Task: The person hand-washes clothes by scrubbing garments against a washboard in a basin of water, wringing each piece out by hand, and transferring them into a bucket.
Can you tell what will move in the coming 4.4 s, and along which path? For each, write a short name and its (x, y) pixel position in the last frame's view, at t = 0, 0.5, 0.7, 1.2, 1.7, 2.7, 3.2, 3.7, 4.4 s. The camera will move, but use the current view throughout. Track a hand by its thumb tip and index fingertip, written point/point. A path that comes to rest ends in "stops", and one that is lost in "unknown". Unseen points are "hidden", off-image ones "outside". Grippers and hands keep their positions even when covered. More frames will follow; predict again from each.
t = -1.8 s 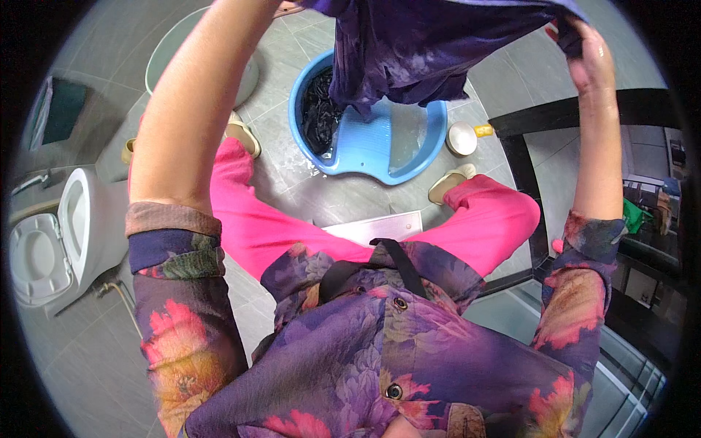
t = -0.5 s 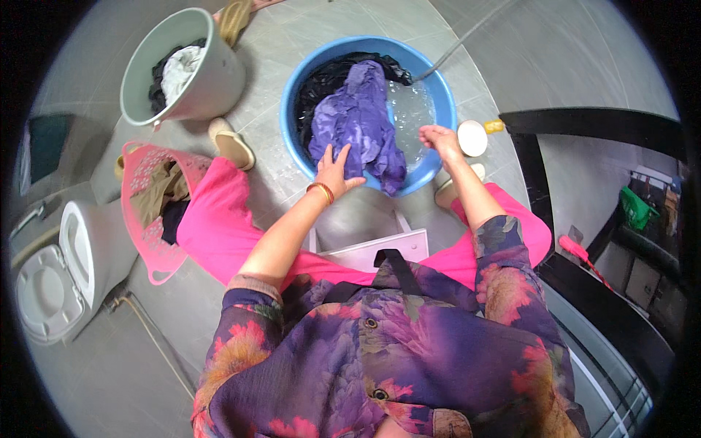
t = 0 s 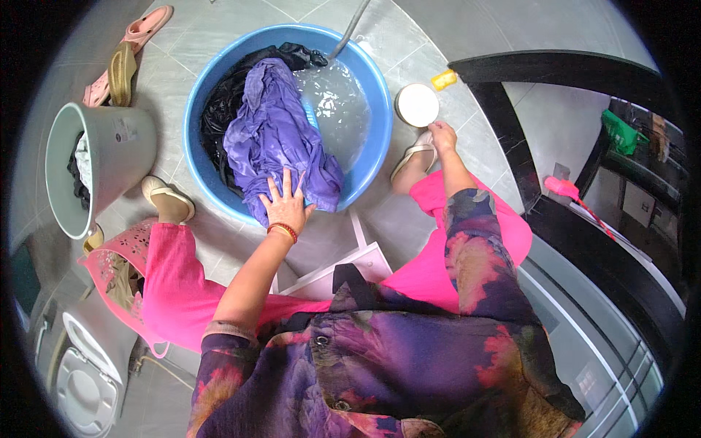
left hand: (312, 207)/(300, 178) (308, 213)/(293, 191) (313, 210)/(304, 175) unknown
right hand: (429, 123)/(432, 122) (417, 120)/(429, 126) (402, 116)/(419, 105) (402, 114)/(403, 121) (302, 120)/(297, 116) (333, 91)/(322, 95) (414, 86)/(412, 85) (399, 114)/(400, 116) (413, 109)/(411, 111)

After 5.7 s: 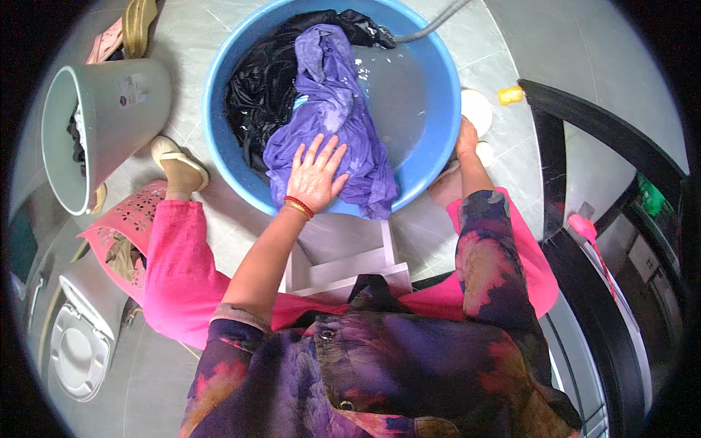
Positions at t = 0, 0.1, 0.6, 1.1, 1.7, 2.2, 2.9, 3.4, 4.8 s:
purple garment: (329, 123) (349, 119) (338, 124) (329, 126) (334, 131) (329, 171) (337, 159) (334, 170) (326, 136)
left hand: (344, 174)/(345, 144) (353, 172)/(354, 142) (359, 169)/(358, 141) (350, 173)/(349, 148) (321, 69)/(321, 55) (342, 135)/(337, 118) (334, 102)/(330, 101) (337, 140)/(332, 134) (311, 108)/(303, 94)
right hand: (457, 119)/(454, 117) (472, 111)/(469, 118) (327, 108)/(335, 105) (398, 105)/(392, 99) (346, 41)/(352, 35) (348, 134)/(351, 141) (344, 106)/(347, 101) (342, 137)/(344, 132) (342, 110)/(346, 105)

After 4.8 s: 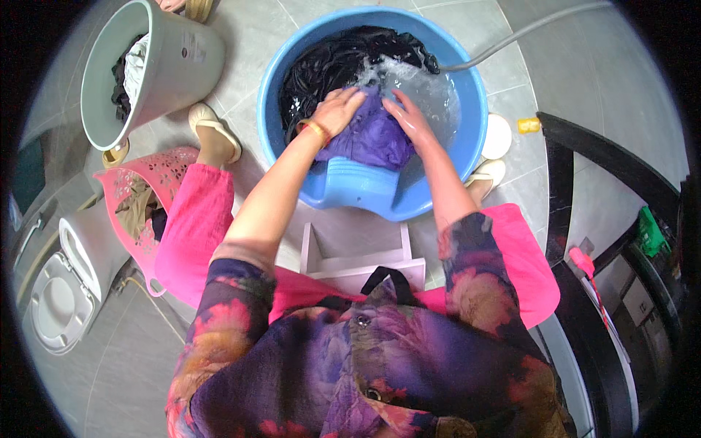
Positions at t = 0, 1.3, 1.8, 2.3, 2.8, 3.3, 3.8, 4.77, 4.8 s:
purple garment: (368, 134) (379, 134) (374, 146) (376, 154) (370, 151) (378, 128) (401, 114) (369, 119) (373, 120)
left hand: (361, 106)/(353, 94) (381, 119)/(367, 97) (376, 127)/(367, 117) (372, 169)/(371, 143) (370, 156)/(366, 140) (383, 104)/(373, 103) (426, 131)/(440, 114) (326, 98)/(321, 96) (334, 96)/(326, 93)
right hand: (386, 114)/(388, 111) (389, 108)/(396, 104) (381, 128)/(384, 128) (380, 154)/(384, 143) (376, 146)/(379, 141) (392, 110)/(396, 114) (414, 148)/(433, 144) (391, 137)/(392, 131) (397, 127)/(401, 119)

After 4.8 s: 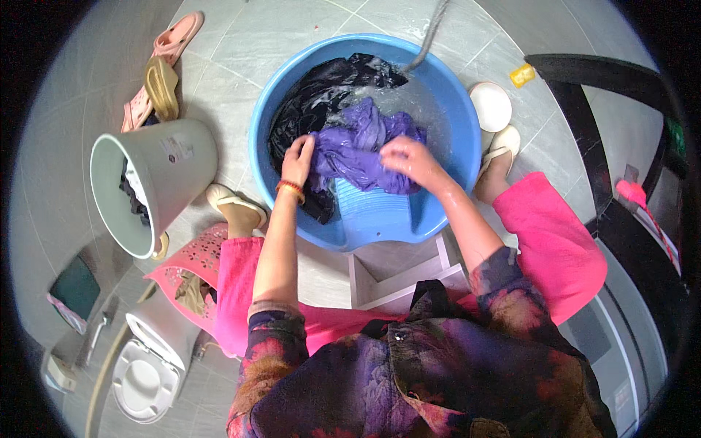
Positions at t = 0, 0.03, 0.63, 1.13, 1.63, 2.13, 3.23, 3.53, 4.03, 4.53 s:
purple garment: (361, 148) (367, 146) (372, 126) (362, 140) (350, 165) (356, 133) (374, 160) (390, 199) (381, 204) (381, 219)
left hand: (315, 143)/(312, 140) (322, 138)/(315, 136) (375, 151)/(368, 148) (357, 131)/(347, 114) (373, 190)/(367, 187) (372, 146)/(366, 149) (369, 130)/(357, 126) (396, 202)/(388, 206) (379, 184)/(373, 179) (372, 188)/(368, 184)
right hand: (386, 160)/(386, 152) (389, 146)/(391, 135) (375, 135)/(382, 136) (384, 134)/(391, 125) (371, 177)/(377, 169) (374, 136)/(380, 137) (377, 142)/(383, 130) (405, 195)/(412, 186) (387, 194)/(391, 187) (377, 195)/(383, 190)

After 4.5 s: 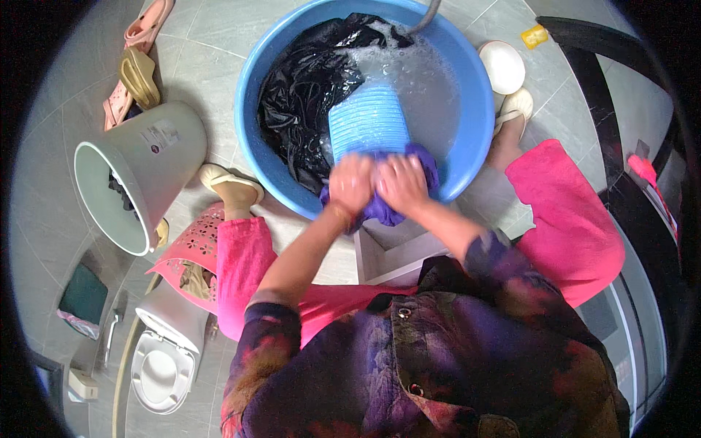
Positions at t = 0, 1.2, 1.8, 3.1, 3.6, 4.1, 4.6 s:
purple garment: (381, 192) (409, 104) (422, 102) (389, 137) (383, 125) (376, 133) (375, 127)
left hand: (368, 159)/(364, 155) (409, 120)/(397, 85) (407, 92)/(399, 86) (373, 162)/(367, 154) (377, 96)/(358, 83) (375, 139)/(372, 143) (363, 99)/(350, 93)
right hand: (375, 166)/(381, 160) (422, 125)/(443, 106) (423, 102)/(436, 94) (374, 148)/(379, 142) (425, 93)/(436, 88) (378, 120)/(384, 121) (368, 101)/(372, 83)

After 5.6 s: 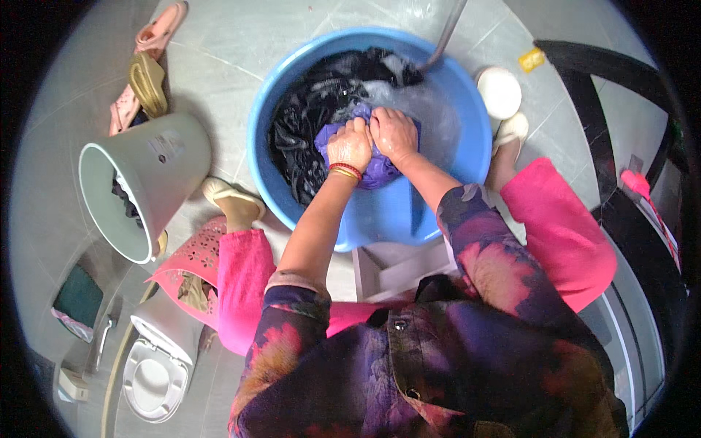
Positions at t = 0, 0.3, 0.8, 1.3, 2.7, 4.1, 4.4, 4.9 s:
purple garment: (370, 148) (382, 168) (375, 183) (373, 187) (384, 97) (385, 134) (358, 138) (341, 178)
left hand: (370, 135)/(361, 134) (383, 159)/(362, 143) (376, 182)/(370, 165) (373, 177)/(366, 170) (269, 158)/(269, 139) (370, 151)/(363, 142) (317, 156)/(322, 157) (274, 159)/(278, 145)
right hand: (373, 127)/(377, 124) (379, 136)/(385, 135) (381, 172)/(386, 169) (377, 164)/(386, 166) (403, 102)/(397, 81) (413, 106)/(388, 86) (411, 123)/(400, 109) (390, 153)/(389, 146)

